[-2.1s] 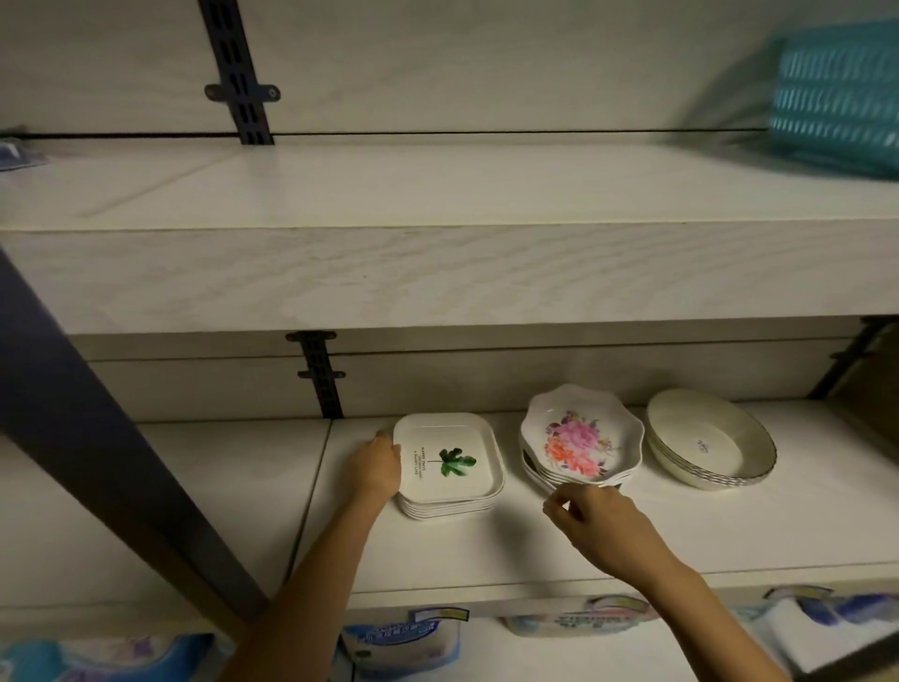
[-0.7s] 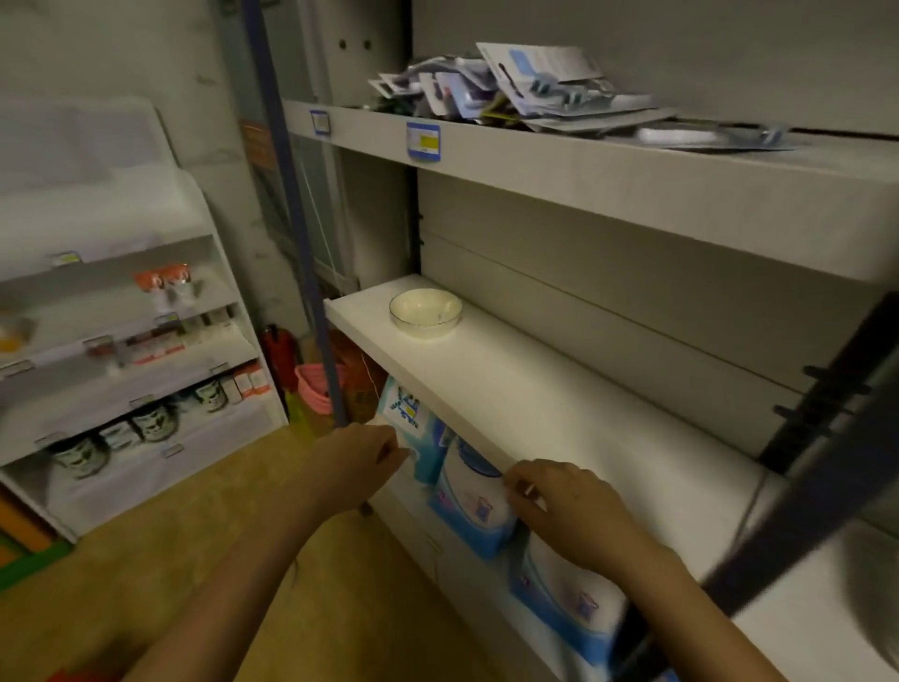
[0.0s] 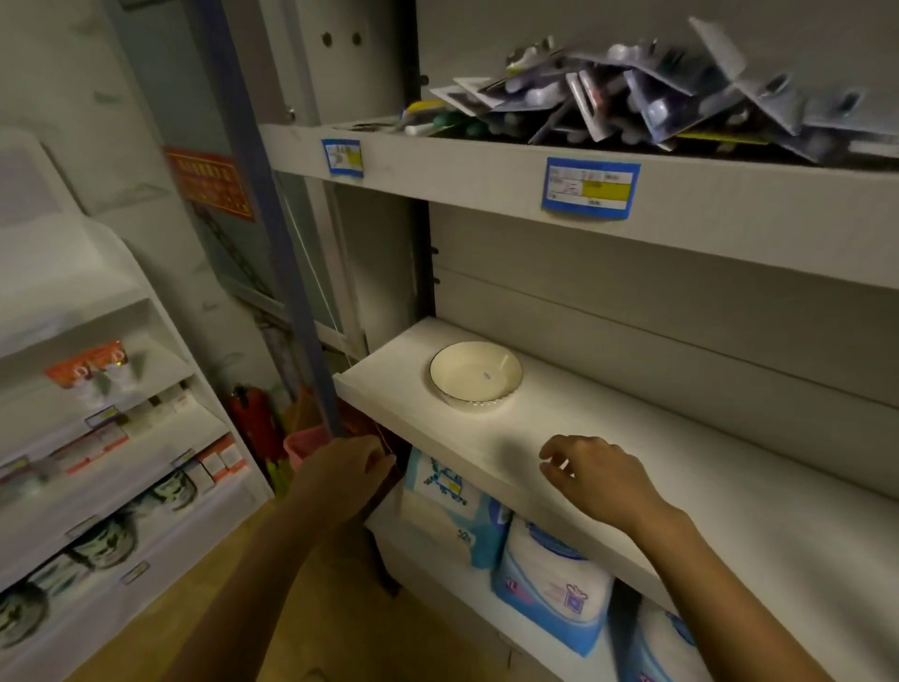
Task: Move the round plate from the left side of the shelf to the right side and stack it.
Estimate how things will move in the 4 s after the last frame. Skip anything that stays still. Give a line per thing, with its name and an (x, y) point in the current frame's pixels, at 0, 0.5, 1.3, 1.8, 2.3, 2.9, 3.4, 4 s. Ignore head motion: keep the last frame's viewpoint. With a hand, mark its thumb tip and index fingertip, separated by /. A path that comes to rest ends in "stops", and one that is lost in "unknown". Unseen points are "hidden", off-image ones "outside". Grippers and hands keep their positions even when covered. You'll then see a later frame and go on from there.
cream round plate with dark rim: (476, 371) (476, 371) (509, 348) (564, 417) (745, 568) hidden hidden hidden
cream round plate with dark rim: hidden hidden (464, 372) (480, 374) (607, 446) outside outside outside
left hand: (397, 449)/(387, 467) (410, 366)/(397, 374) (437, 353)/(423, 379) (441, 370)/(436, 384) (549, 409)/(534, 426) outside outside outside
right hand: (539, 455)/(536, 446) (508, 372)/(529, 384) (552, 358)/(553, 379) (622, 455)/(597, 473) (851, 680)/outside unknown

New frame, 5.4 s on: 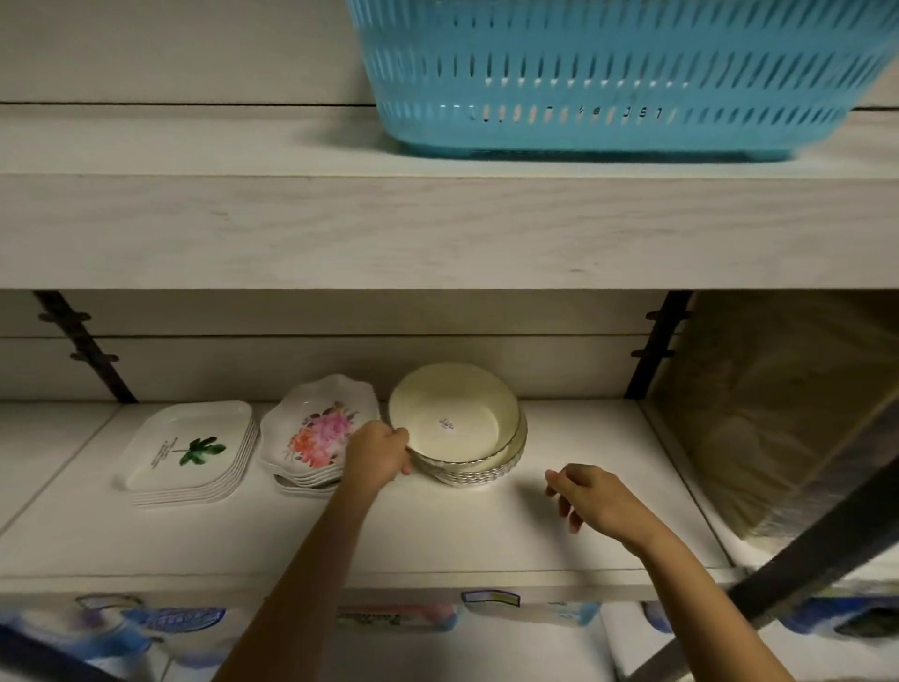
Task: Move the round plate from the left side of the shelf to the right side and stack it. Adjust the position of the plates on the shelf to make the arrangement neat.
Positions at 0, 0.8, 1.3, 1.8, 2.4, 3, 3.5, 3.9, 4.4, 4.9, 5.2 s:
stack of scalloped pink floral plates: (317, 435) (317, 435) (317, 435) (317, 435) (330, 434) (329, 453) (378, 507) (549, 507) (602, 485) (610, 480) (610, 480)
left hand: (400, 434)/(411, 461) (357, 463)/(355, 492) (89, 488)/(95, 502) (142, 444)/(145, 456) (268, 443)/(264, 409) (260, 445)/(284, 432) (303, 499)/(315, 482) (489, 510)/(493, 498) (562, 491)/(555, 487) (520, 485)/(518, 483) (322, 466)/(326, 473)
right hand: (545, 468)/(545, 498) (472, 470)/(474, 496) (245, 490)/(238, 505) (236, 453)/(233, 462) (335, 448)/(374, 417) (332, 467)/(346, 464) (409, 528)/(409, 525) (617, 525)/(615, 522) (664, 504)/(655, 500) (599, 476)/(600, 450) (457, 476)/(444, 458)

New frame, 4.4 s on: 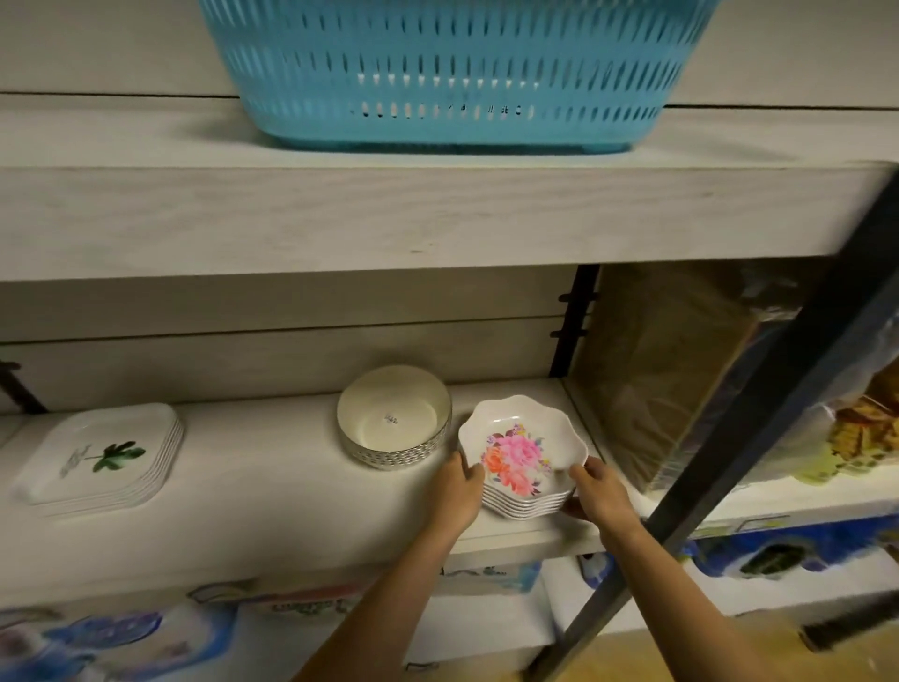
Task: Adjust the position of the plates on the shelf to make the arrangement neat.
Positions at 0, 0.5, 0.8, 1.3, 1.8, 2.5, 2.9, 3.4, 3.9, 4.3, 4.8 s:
cream round plate with dark rim: (393, 408) (393, 408) (393, 408) (393, 408) (393, 408) (393, 408) (393, 408) (393, 408) (393, 408) (396, 410) (366, 389)
stack of cream round plates: (393, 419) (393, 419) (393, 419) (393, 419) (393, 419) (393, 419) (393, 419) (393, 419) (393, 419) (396, 419) (367, 398)
stack of square leaf-print plates: (103, 458) (103, 458) (103, 458) (103, 458) (109, 460) (217, 470) (233, 488) (227, 501) stops
left hand: (478, 463)/(475, 460) (432, 458)/(433, 458) (234, 456)/(241, 463) outside (44, 440)/(53, 418) (157, 487)/(146, 500) (171, 516)/(148, 530) (166, 528)/(157, 539) (289, 427)/(290, 406) (345, 413)/(360, 399) (312, 398)/(320, 393)
right hand: (569, 466)/(564, 464) (505, 444)/(507, 421) (372, 455)/(360, 439) (133, 462)/(159, 448) (137, 476)/(168, 467) (229, 506)/(251, 469) (263, 524)/(287, 477) (252, 526)/(266, 492) (401, 463)/(425, 461) (411, 442)/(422, 439) (392, 412)/(402, 413)

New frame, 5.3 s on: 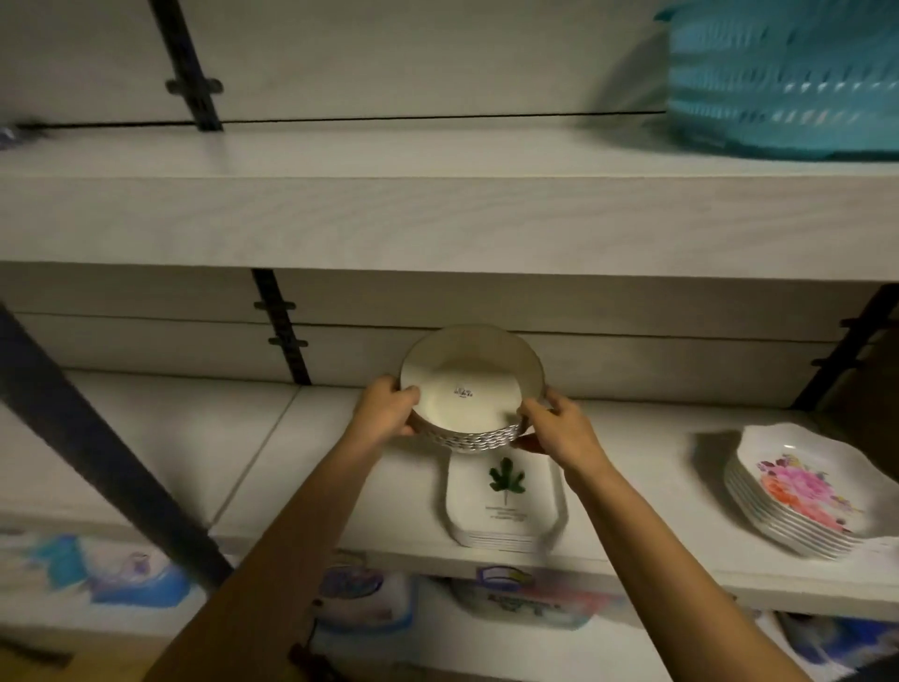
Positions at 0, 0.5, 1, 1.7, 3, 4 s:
cream round plate with dark rim: (472, 380) (355, 435) (357, 458) (350, 457) stops
stack of cream round plates: (472, 391) (355, 447) (357, 470) stops
stack of scalloped pink floral plates: (811, 491) (811, 491) (811, 491) (811, 491) (756, 479) (667, 489)
left hand: (413, 394)/(417, 389) (293, 456)/(303, 445) (303, 477)/(306, 475) (388, 413)/(396, 410) (701, 450)/(700, 459) (624, 488)/(621, 510)
right hand: (519, 409)/(512, 399) (392, 457)/(390, 458) (387, 484)/(395, 487) (512, 455)/(516, 434) (837, 508)/(822, 498) (744, 502)/(722, 492)

